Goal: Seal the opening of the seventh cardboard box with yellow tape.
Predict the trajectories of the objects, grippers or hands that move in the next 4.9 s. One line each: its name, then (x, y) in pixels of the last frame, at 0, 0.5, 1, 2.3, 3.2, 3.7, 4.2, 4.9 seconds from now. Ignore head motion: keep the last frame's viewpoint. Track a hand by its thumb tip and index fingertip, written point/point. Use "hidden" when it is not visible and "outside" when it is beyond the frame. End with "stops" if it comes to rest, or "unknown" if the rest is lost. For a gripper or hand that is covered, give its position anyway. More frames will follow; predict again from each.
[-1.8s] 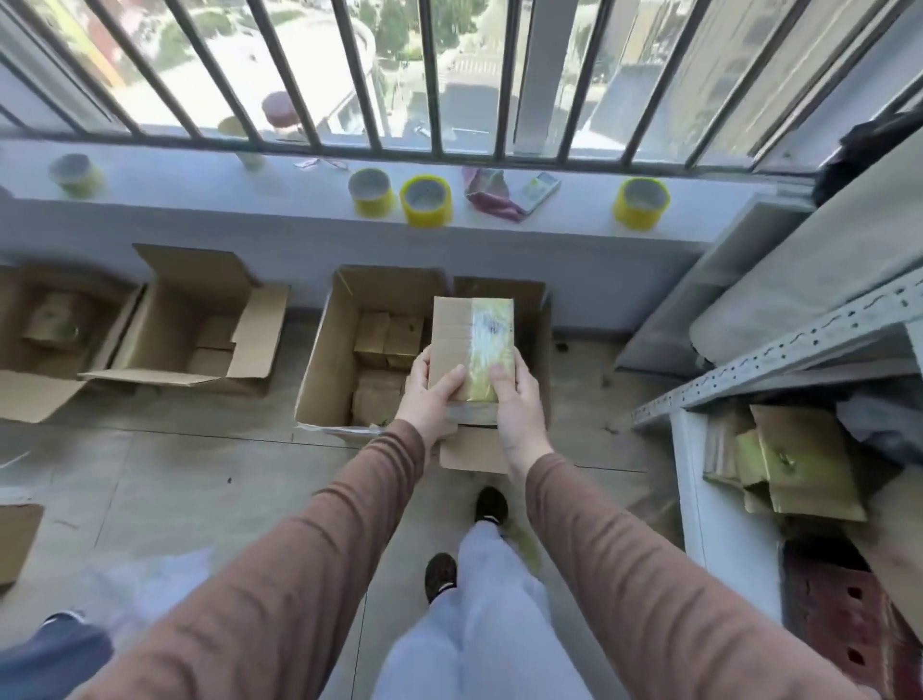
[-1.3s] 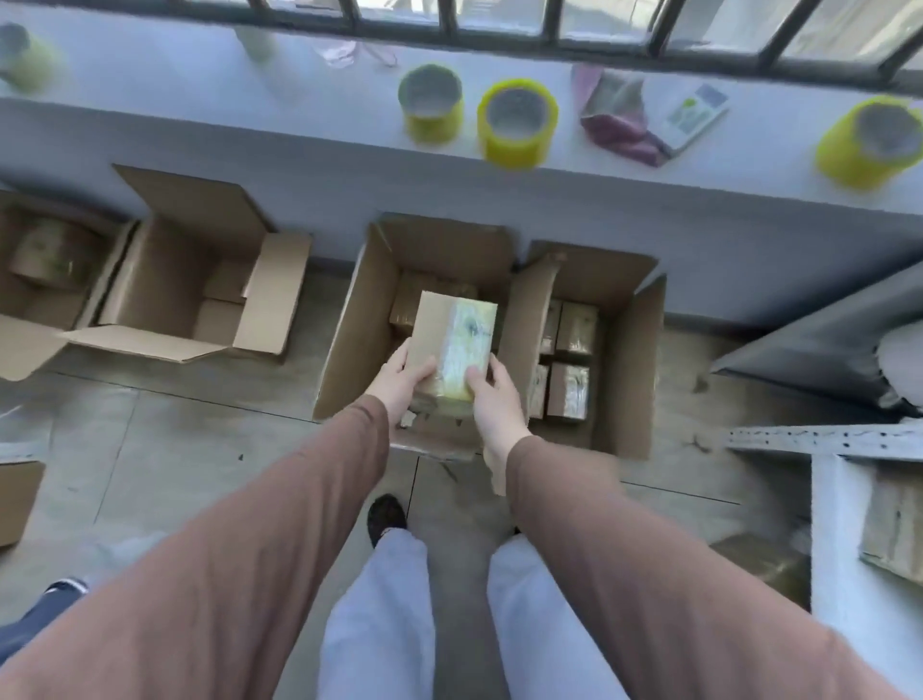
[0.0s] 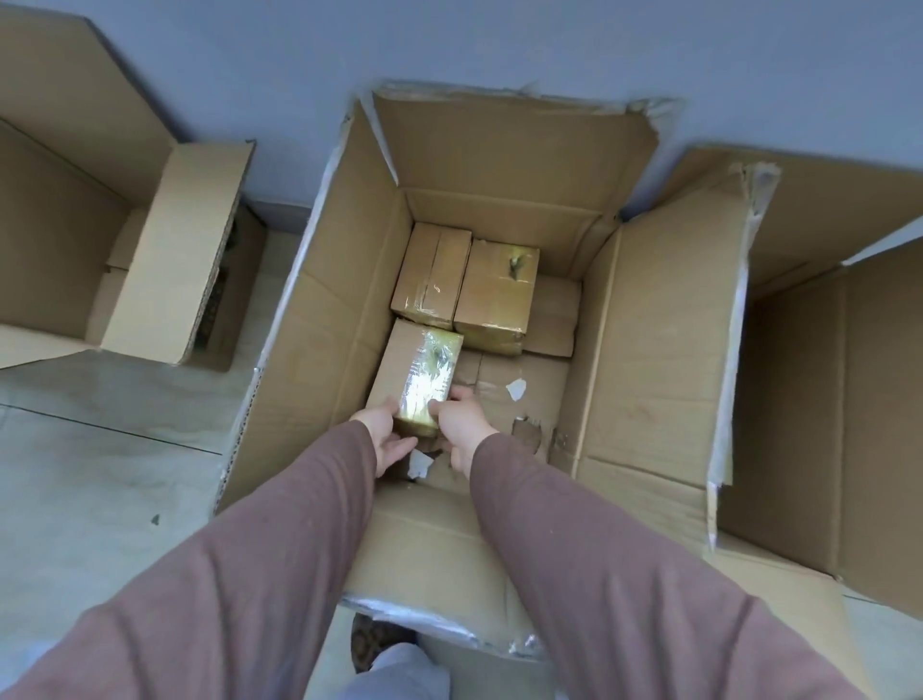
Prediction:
small sealed cardboard box: (415, 375) (455, 453) hidden hidden hidden hidden hidden hidden
left hand: (399, 404)/(399, 421) (542, 295)/(484, 298) unknown
right hand: (427, 407)/(440, 390) (645, 332)/(639, 305) unknown

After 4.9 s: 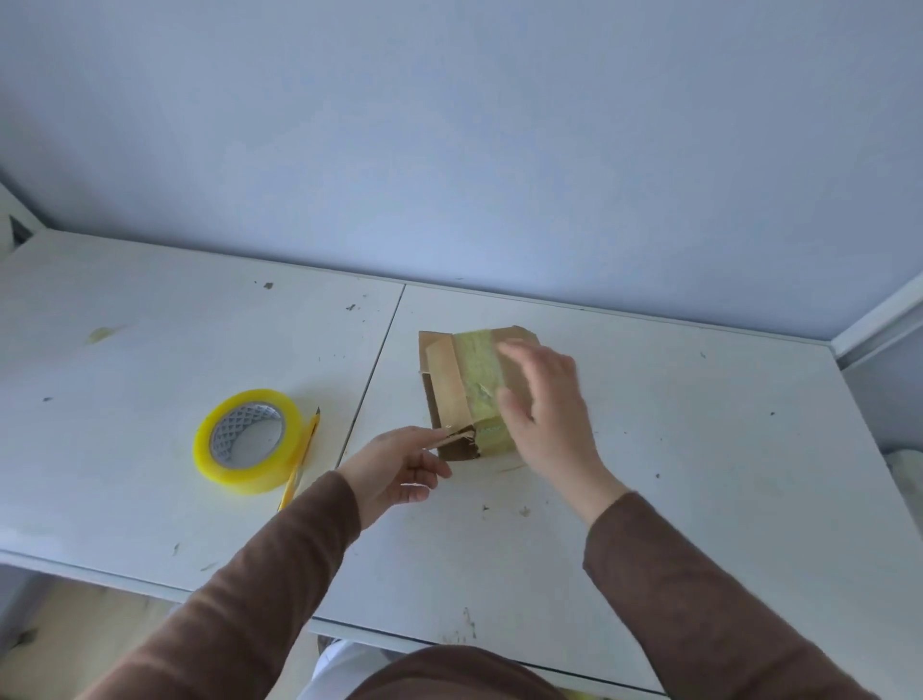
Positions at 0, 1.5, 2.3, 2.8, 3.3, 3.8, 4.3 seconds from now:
small cardboard box with white label and loose flaps: (473, 391) (490, 411) (490, 407) (496, 400) (499, 400) (496, 396) (501, 392)
left hand: (445, 436)/(447, 446) (453, 440)/(468, 436) (450, 455)/(465, 423) (434, 441)/(450, 419) (474, 430)/(467, 408) (465, 393)/(435, 367) (457, 355)/(451, 353)
right hand: (507, 386)/(503, 340) (481, 367)/(465, 380) (492, 360)/(455, 337) (550, 397)/(574, 372) (543, 404)/(553, 389) (538, 407)/(548, 395) (535, 400)/(562, 376)

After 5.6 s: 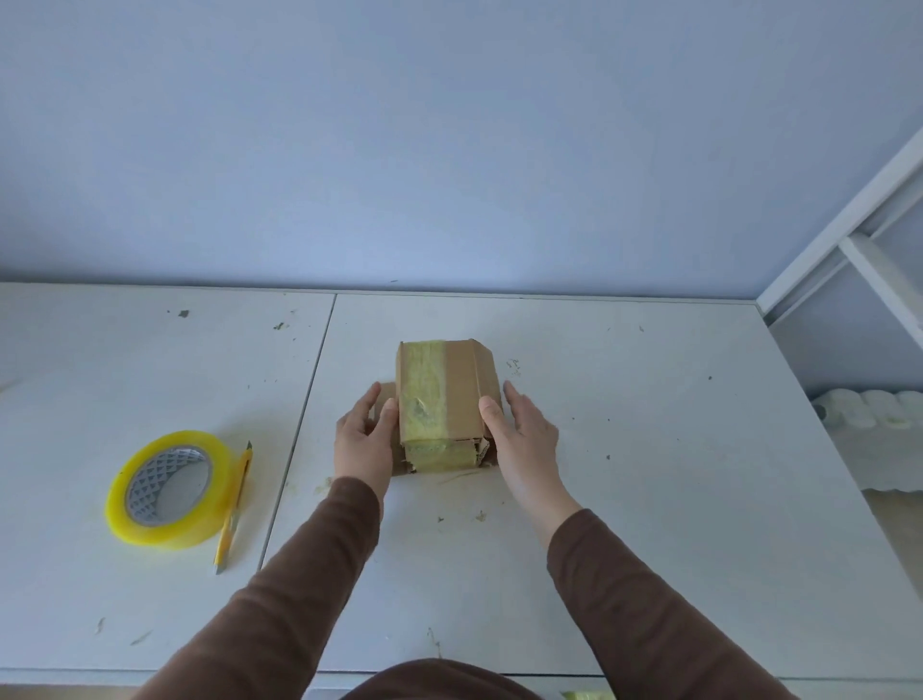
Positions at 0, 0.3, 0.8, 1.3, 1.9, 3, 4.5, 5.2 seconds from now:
small cardboard box with white label and loose flaps: (443, 404) (445, 401) (447, 386) (439, 411) (426, 398) (407, 401) (417, 401) (417, 401)
yellow tape roll: (172, 488) (172, 488) (172, 488) (172, 488) (172, 488) (172, 488) (221, 583) (334, 569)
yellow utility knife: (234, 508) (234, 508) (234, 508) (234, 508) (234, 508) (234, 508) (269, 451) (394, 559)
left hand: (386, 401)/(380, 386) (391, 399)/(400, 378) (417, 377)/(438, 358) (451, 353)/(470, 338) (398, 406)/(397, 374) (358, 421)/(344, 393) (278, 491)/(266, 505) (370, 419)/(355, 452)
right hand: (485, 397)/(503, 376) (484, 396)/(497, 369) (415, 426)/(448, 408) (488, 378)/(490, 363) (446, 406)/(457, 376) (412, 402)/(428, 354) (291, 451)/(297, 455) (345, 512)/(377, 438)

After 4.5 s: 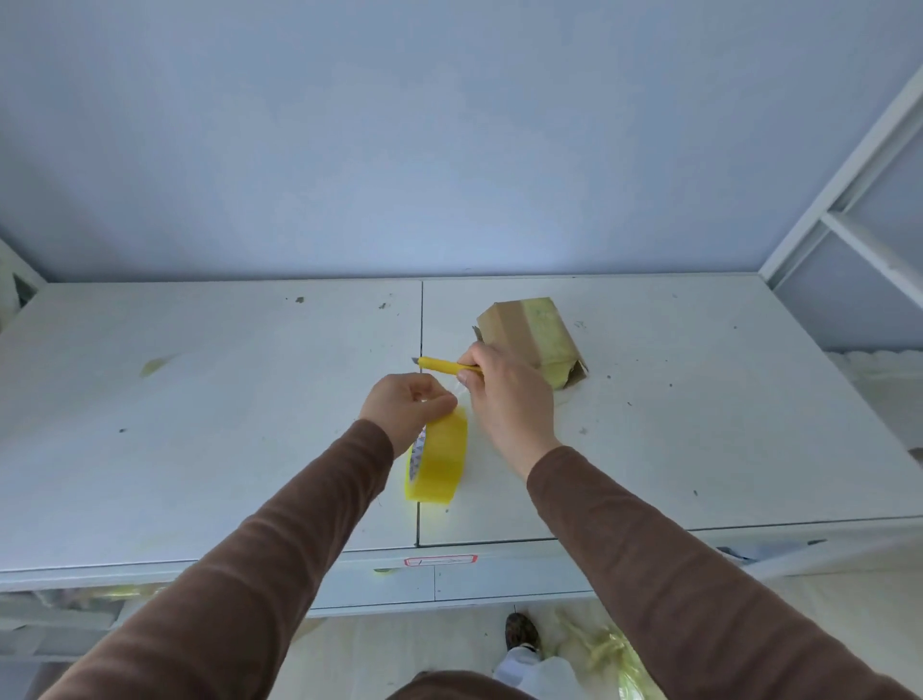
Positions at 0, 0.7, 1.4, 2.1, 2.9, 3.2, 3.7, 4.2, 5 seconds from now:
yellow tape roll: (437, 453) (537, 421) (590, 424) (567, 403) (531, 430) (524, 436) (526, 430) (525, 428) (512, 439)
yellow utility knife: (448, 367) (576, 413) (594, 381) (581, 382) (555, 425) (601, 375) (551, 382) (546, 351) (581, 362)
left hand: (451, 401)/(448, 408) (517, 343)/(512, 364) (549, 288)/(541, 294) (554, 302)/(540, 297) (572, 304)/(558, 277) (515, 381)/(504, 397) (528, 384)/(530, 391) (535, 381)/(532, 389) (515, 397)/(509, 399)
right hand: (468, 365)/(469, 369) (544, 379)/(547, 338) (580, 380)/(566, 362) (558, 370)/(553, 360) (542, 389)/(528, 394) (577, 381)/(597, 384) (566, 380)/(565, 385) (543, 356)/(532, 338) (560, 359)/(552, 347)

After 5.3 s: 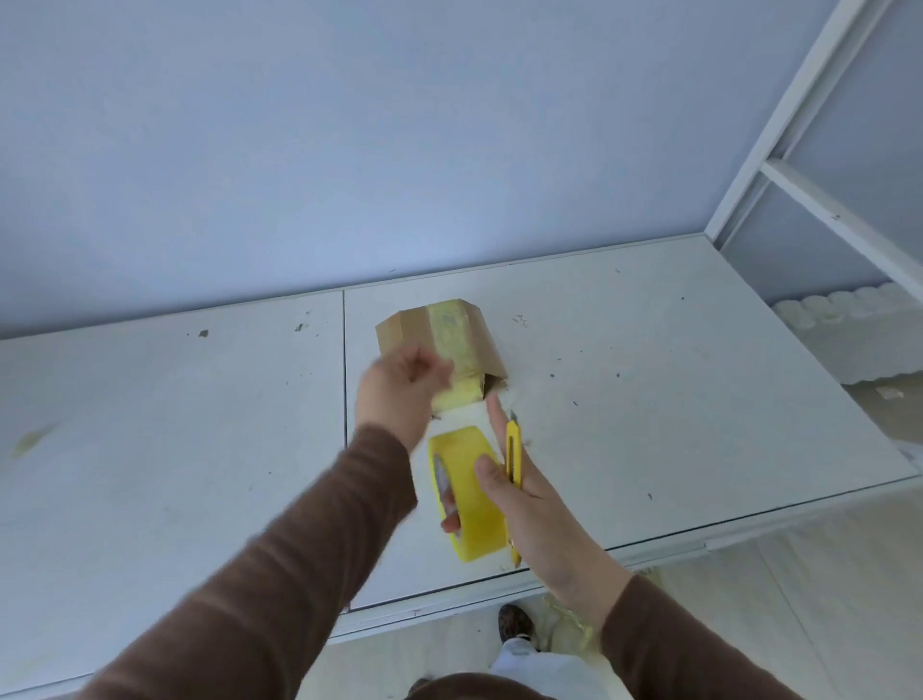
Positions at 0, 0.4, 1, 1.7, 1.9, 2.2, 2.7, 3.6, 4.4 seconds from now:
small cardboard box with white label and loose flaps: (446, 351) (446, 351) (447, 355) (441, 354) (424, 333) (408, 335) (414, 323) (426, 351) (429, 351)
yellow tape roll: (467, 492) (490, 483) (491, 477) (492, 427) (481, 356) (445, 296) (450, 347) (444, 413) (447, 459)
yellow utility knife: (513, 483) (510, 424) (491, 409) (515, 382) (516, 317) (480, 259) (483, 319) (488, 380) (487, 449)
left hand: (447, 367)/(442, 379) (439, 262)/(430, 265) (442, 301)/(430, 322) (438, 315)/(434, 334) (414, 293)/(406, 310) (418, 356)/(421, 289) (418, 339)/(428, 271) (414, 324)/(434, 296) (408, 336)/(399, 334)
right hand: (479, 453)/(488, 392) (492, 423)/(476, 384) (473, 406)/(471, 376) (481, 368)/(475, 333) (475, 307)/(466, 268) (439, 238)/(441, 212) (447, 322)/(447, 291) (461, 368)/(448, 380) (468, 408)/(460, 429)

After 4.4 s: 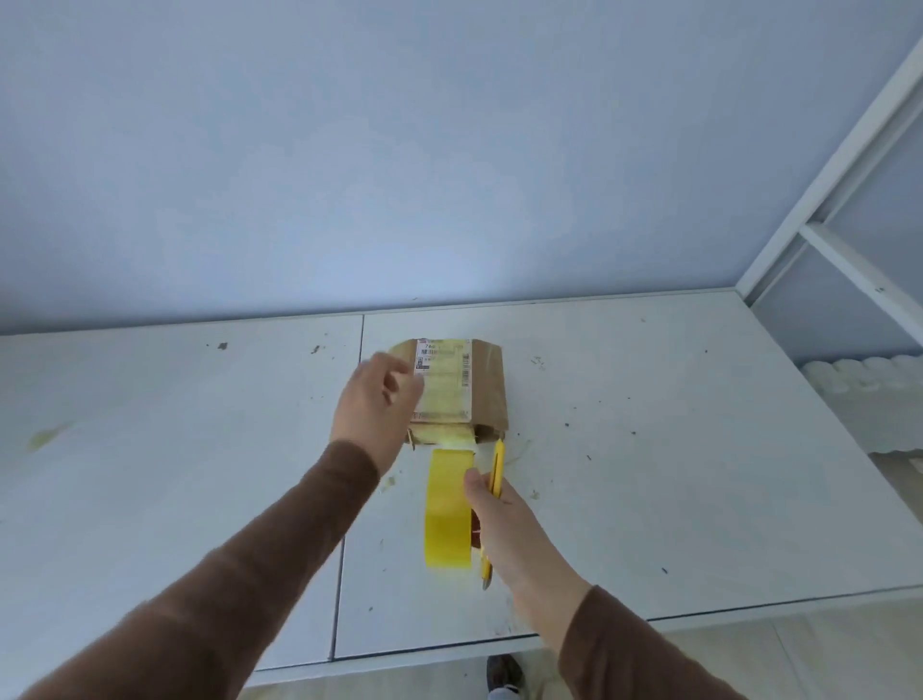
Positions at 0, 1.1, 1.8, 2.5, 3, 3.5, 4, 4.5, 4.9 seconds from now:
small cardboard box with white label and loose flaps: (450, 390) (450, 390) (450, 390) (450, 390) (450, 390) (439, 385) (477, 428) (462, 430) (486, 408)
yellow tape roll: (450, 508) (450, 504) (364, 526) (236, 500) (236, 512) stops
yellow utility knife: (493, 505) (504, 409) (372, 451) (269, 542) (287, 530) (305, 518) (323, 506) stops
left hand: (423, 376)/(413, 372) (443, 448)/(448, 445) (368, 501)/(385, 461) (260, 507)/(231, 430) (352, 474)/(344, 417) (441, 430)/(436, 375) (477, 403)/(475, 392) (421, 412)/(412, 403) (448, 385)/(447, 354)
right hand: (477, 460)/(466, 481) (501, 419)/(506, 419) (375, 459)/(365, 452) (281, 503)/(282, 517) (413, 442)/(416, 434) (453, 428)/(458, 402) (500, 382)/(481, 378) (489, 394)/(485, 378) (563, 359)/(507, 365)

